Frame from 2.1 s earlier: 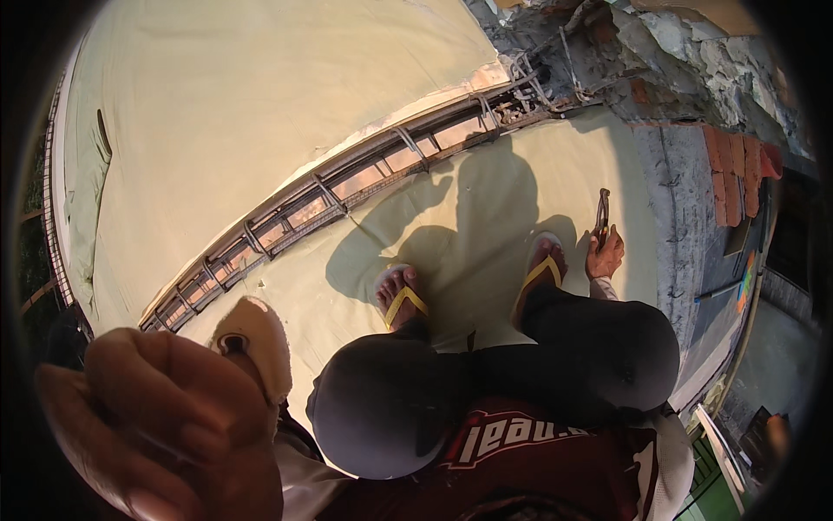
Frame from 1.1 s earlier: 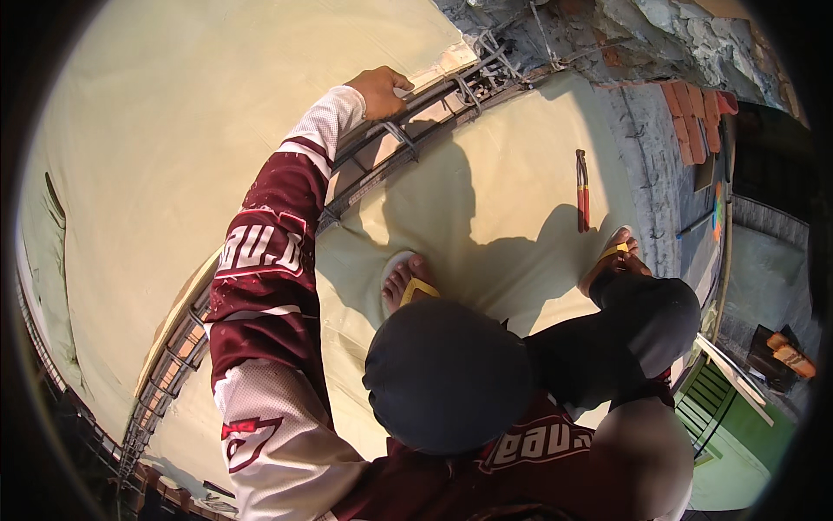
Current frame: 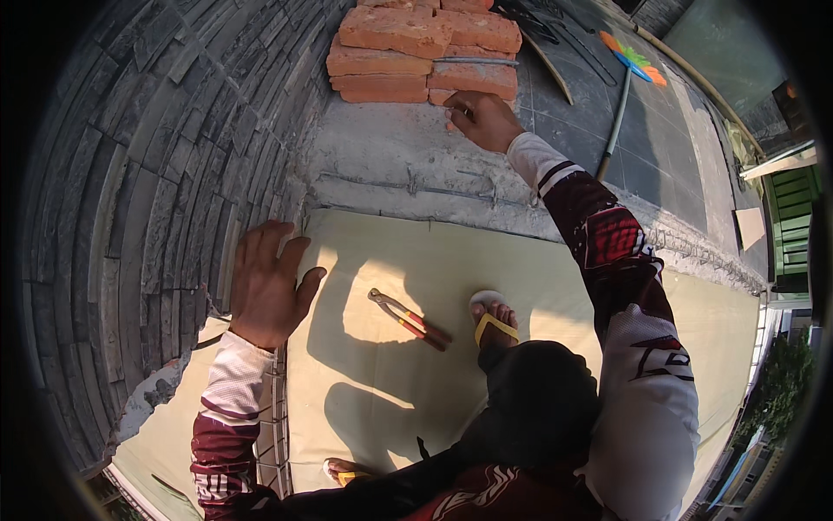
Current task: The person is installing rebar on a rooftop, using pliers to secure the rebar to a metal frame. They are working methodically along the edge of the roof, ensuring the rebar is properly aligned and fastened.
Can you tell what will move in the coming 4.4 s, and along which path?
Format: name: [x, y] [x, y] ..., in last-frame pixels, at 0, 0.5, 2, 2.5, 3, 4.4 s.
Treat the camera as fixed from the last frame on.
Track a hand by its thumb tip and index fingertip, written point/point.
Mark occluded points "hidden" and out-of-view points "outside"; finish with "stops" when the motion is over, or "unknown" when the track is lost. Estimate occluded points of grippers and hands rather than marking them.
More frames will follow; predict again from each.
dark-handled hatchet hammer: hidden hidden hidden hidden [380, 264] [331, 309]
left hand: [318, 271]/[301, 241] [113, 162]/[79, 117] [168, 174]/[106, 120] unknown
right hand: [455, 117]/[451, 110] outside unknown

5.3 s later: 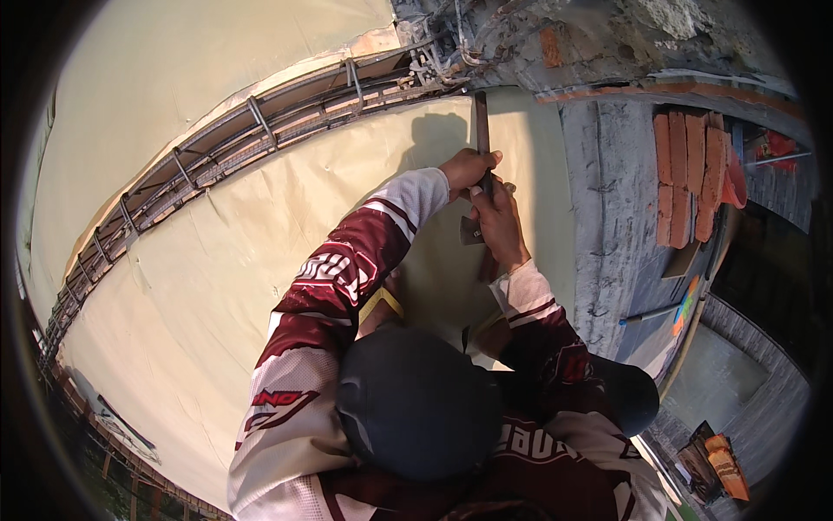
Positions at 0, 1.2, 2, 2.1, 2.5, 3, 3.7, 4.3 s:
red-handled pliers: [489, 260] [489, 260] [489, 260] [489, 260] [489, 260] [489, 260] [503, 212] [477, 122]
dark-handled hatchet hammer: [483, 159] [674, 220] hidden hidden hidden hidden hidden hidden
left hand: [497, 155]/[493, 171] [460, 234]/[473, 219] [375, 255]/[370, 242] [379, 241]/[373, 226] [418, 140]/[398, 116] [439, 133]/[404, 128] [440, 134]/[404, 121] [439, 132]/[403, 110]
right hand: [476, 188]/[473, 187] [659, 261]/[655, 265] [714, 210]/[718, 203] [713, 212]/[719, 204] [623, 228]/[621, 209] [509, 231]/[521, 220] [498, 217]/[507, 209] [501, 157]/[497, 125]

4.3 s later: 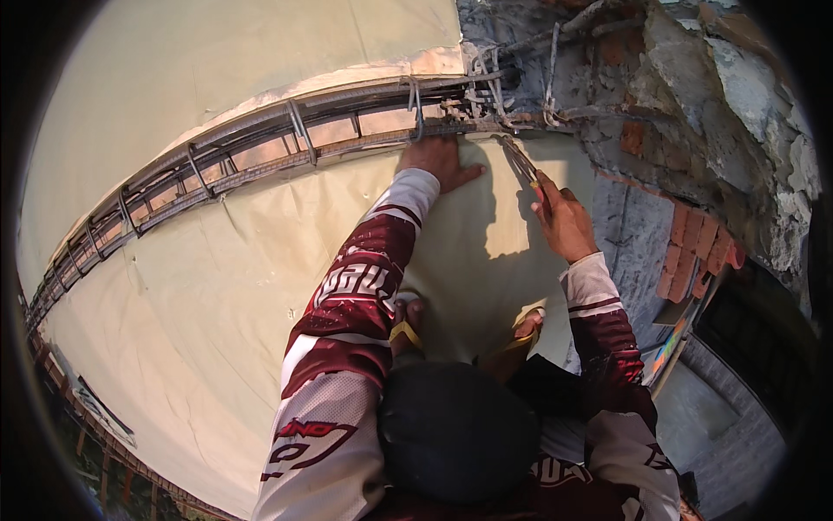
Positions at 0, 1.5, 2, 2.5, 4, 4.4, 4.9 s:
red-handled pliers: [530, 173] [538, 186] [531, 185] [531, 184] [513, 177] stops
left hand: [483, 168]/[445, 135] [482, 170]/[441, 146] [482, 168]/[439, 146] [481, 168]/[439, 141] [480, 167]/[437, 136] [474, 166]/[438, 134] [469, 221]/[464, 189]
right hand: [539, 206]/[542, 174] [545, 216]/[552, 218] [532, 199]/[518, 211] [527, 193]/[517, 205] [500, 181]/[487, 191] [501, 179]/[489, 188] [500, 187]/[491, 196]

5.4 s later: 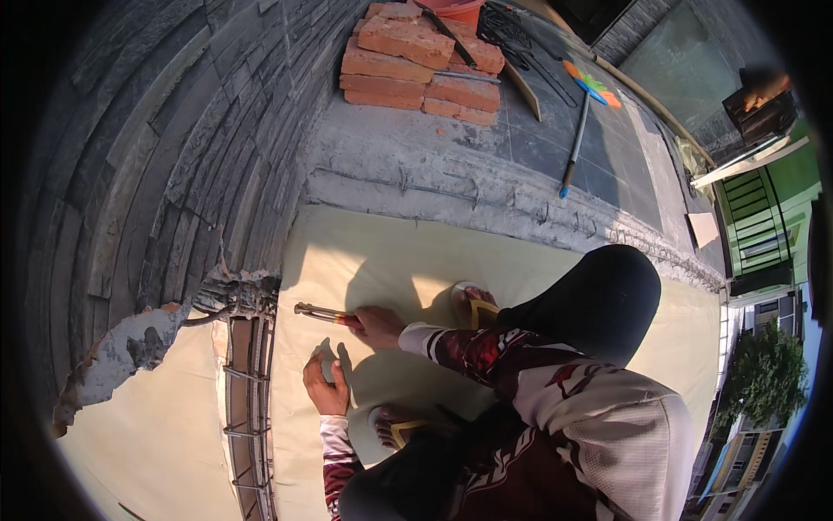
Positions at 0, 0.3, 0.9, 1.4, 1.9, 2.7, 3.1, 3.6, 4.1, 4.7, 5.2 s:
red-handled pliers: [333, 315] [346, 317] [357, 322] [380, 304] hidden hidden hidden hidden hidden hidden [378, 308]
left hand: [335, 362]/[320, 354] [339, 357]/[326, 348] [305, 379]/[294, 372] [344, 361]/[333, 357] [367, 474]/[370, 465] outside/[336, 511] [303, 471]/[284, 478] [312, 458]/[294, 464] [314, 458]/[297, 463] [300, 462]/[277, 471] [322, 433]/[315, 432]
right hand: [353, 329]/[358, 323] [370, 328]/[370, 310] [380, 310]/[371, 300] [393, 300]/[380, 286] [348, 346]/[330, 347] [320, 382]/[308, 386] [243, 410]/[221, 398] [241, 401]/[226, 377] [241, 401]/[227, 382] [301, 409]/[283, 404] [397, 258]/[389, 253]

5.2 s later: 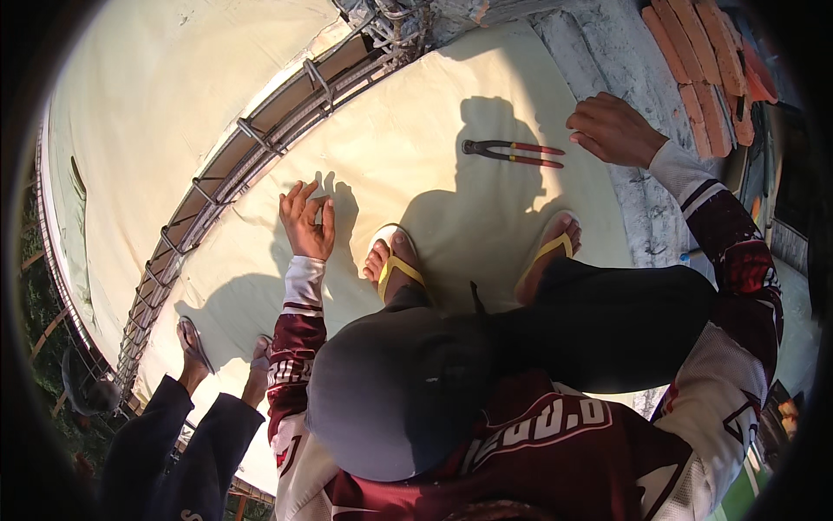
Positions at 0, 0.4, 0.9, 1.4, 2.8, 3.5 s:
red-handled pliers: [513, 152] [508, 150] [502, 152] [502, 153] [428, 141] [462, 134]
left hand: [329, 200]/[323, 194] [367, 124]/[352, 91] [438, 161]/[429, 126] [363, 180]/[345, 151] [331, 106]/[317, 104] [339, 114]/[334, 120]
right hand: [576, 139]/[574, 128] [528, 173]/[527, 164] [528, 164]/[528, 149] [532, 171]/[528, 160] [463, 162]/[464, 175] [490, 168]/[495, 161]

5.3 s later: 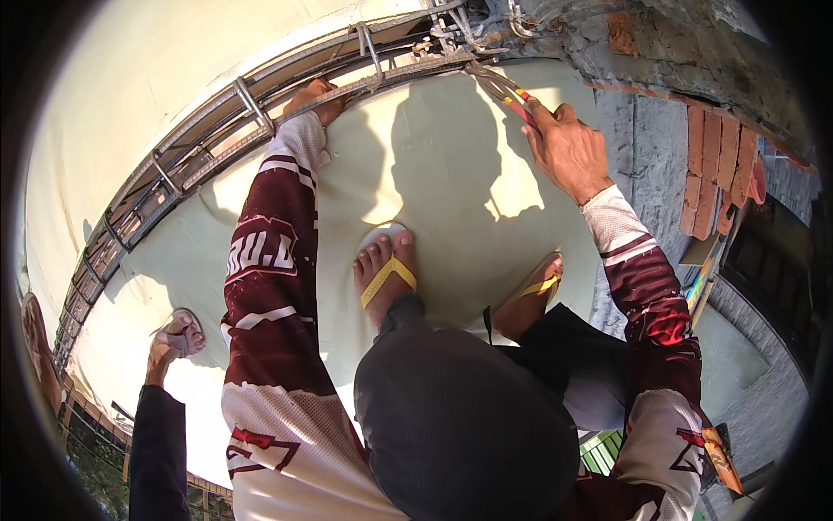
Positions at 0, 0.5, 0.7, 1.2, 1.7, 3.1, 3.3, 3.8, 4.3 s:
red-handled pliers: [512, 99] [514, 101] [508, 131] [468, 189] [457, 180] [457, 174] stops
left hand: [341, 95]/[333, 98] [350, 91]/[344, 96] [352, 92]/[343, 95] [343, 98]/[343, 93] [338, 84]/[324, 94] [347, 95]/[336, 100] [350, 98]/[341, 93] [353, 99]/[345, 89] [355, 95]/[347, 87]
right hand: [528, 128]/[529, 100] [536, 135]/[540, 104] [527, 167]/[536, 132] [497, 210]/[495, 182] [474, 172]/[486, 144] [475, 160]/[486, 135] stops

